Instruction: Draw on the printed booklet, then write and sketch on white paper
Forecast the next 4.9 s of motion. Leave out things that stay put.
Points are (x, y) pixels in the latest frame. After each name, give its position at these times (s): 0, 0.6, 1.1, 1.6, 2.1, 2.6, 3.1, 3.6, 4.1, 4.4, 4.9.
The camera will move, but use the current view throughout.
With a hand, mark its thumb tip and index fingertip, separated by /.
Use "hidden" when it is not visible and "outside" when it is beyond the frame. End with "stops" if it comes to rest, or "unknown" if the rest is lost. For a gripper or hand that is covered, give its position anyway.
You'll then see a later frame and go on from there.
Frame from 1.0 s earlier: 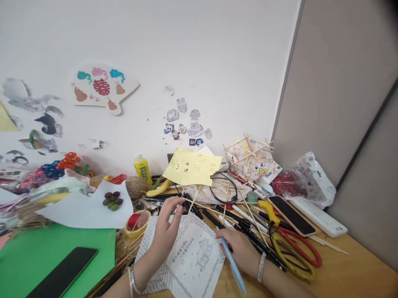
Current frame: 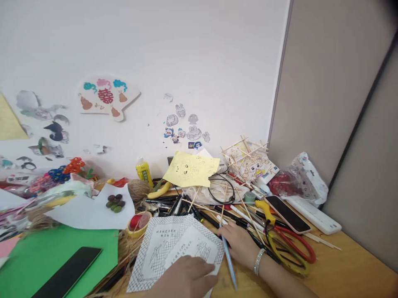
light blue pen: (229, 262) (242, 226) (246, 233) (238, 238) (237, 236) (239, 243) (240, 242) (238, 245) (237, 245) (238, 247) (236, 242)
right hand: (227, 239)/(219, 239) (240, 213)/(237, 209) (227, 222)/(223, 223) (218, 234)/(217, 239) (218, 238)/(227, 248) (223, 239)/(232, 251) (223, 239)/(232, 253) (221, 242)/(231, 252) (220, 242)/(229, 256) (220, 242)/(229, 256) (219, 242)/(230, 253)

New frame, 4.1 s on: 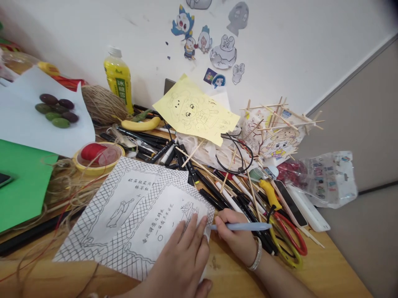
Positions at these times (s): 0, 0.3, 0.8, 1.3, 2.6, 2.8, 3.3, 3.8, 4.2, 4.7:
left hand: (213, 278)/(208, 238) (215, 280)/(209, 238) (215, 281)/(209, 240) (214, 280)/(209, 239) (217, 276)/(206, 246) (218, 279)/(207, 242) (215, 276)/(209, 238) (214, 278)/(208, 238) (214, 277)/(207, 242) (213, 279)/(207, 244)

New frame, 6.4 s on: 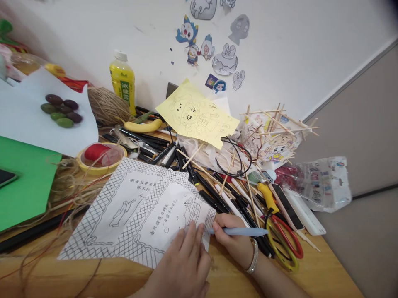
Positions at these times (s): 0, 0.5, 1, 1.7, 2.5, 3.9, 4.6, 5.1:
left hand: (211, 278)/(202, 247) (211, 279)/(203, 247) (211, 278)/(203, 245) (211, 278)/(203, 248) (211, 275)/(205, 243) (210, 267)/(206, 245) (211, 270)/(205, 250) (209, 271)/(204, 250)

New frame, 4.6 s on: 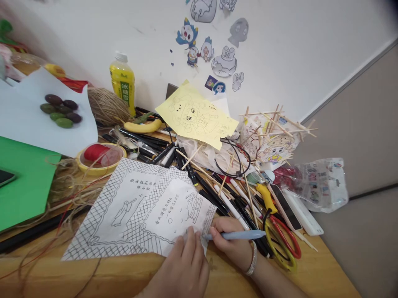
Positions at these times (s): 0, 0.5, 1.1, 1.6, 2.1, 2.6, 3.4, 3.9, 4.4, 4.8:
left hand: (210, 270)/(204, 251) (208, 271)/(204, 250) (209, 272)/(205, 252) (204, 272)/(203, 254) (205, 273)/(204, 254) (203, 278)/(198, 260) (203, 279)/(198, 260) (201, 276)/(198, 260) (202, 274)/(198, 259) (204, 277)/(198, 258)

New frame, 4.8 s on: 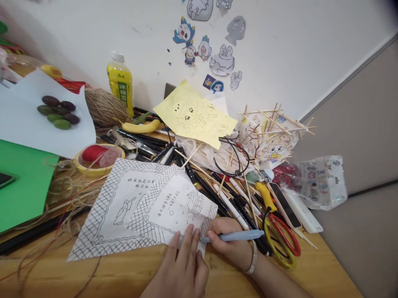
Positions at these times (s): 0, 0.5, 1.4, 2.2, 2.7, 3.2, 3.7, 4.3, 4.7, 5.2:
left hand: (204, 276)/(198, 257) (203, 276)/(199, 257) (211, 288)/(202, 251) (211, 284)/(202, 249) (211, 285)/(202, 250) (211, 284)/(200, 253) stops
right hand: (206, 230)/(216, 246) (207, 232)/(220, 245) (210, 224)/(214, 242) (209, 225)/(217, 241) (211, 227)/(219, 243) (209, 227)/(220, 245) (206, 229)/(213, 244) (209, 230)/(220, 243) (208, 228)/(220, 243) (203, 232)/(207, 244)

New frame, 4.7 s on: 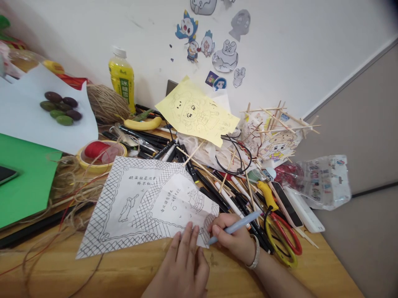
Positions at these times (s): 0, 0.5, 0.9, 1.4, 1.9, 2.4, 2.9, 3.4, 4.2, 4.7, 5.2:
white sheet with pavilion drawing: (183, 209) (184, 209) (183, 209) (184, 209) (185, 210) (186, 211) (186, 211) (186, 211) (188, 211) stops
left hand: (210, 280)/(200, 251) (210, 279)/(199, 250) (211, 280)/(199, 250) (210, 280)/(199, 251) (212, 278)/(203, 244) stops
right hand: (209, 226)/(221, 241) (205, 230)/(208, 242) (206, 228)/(216, 242) (207, 231)/(221, 243) (215, 222)/(215, 229) (206, 223)/(214, 239) (206, 224)/(217, 240) (208, 225)/(221, 240) (208, 222)/(219, 239) (210, 222)/(223, 237) (212, 220)/(221, 235)

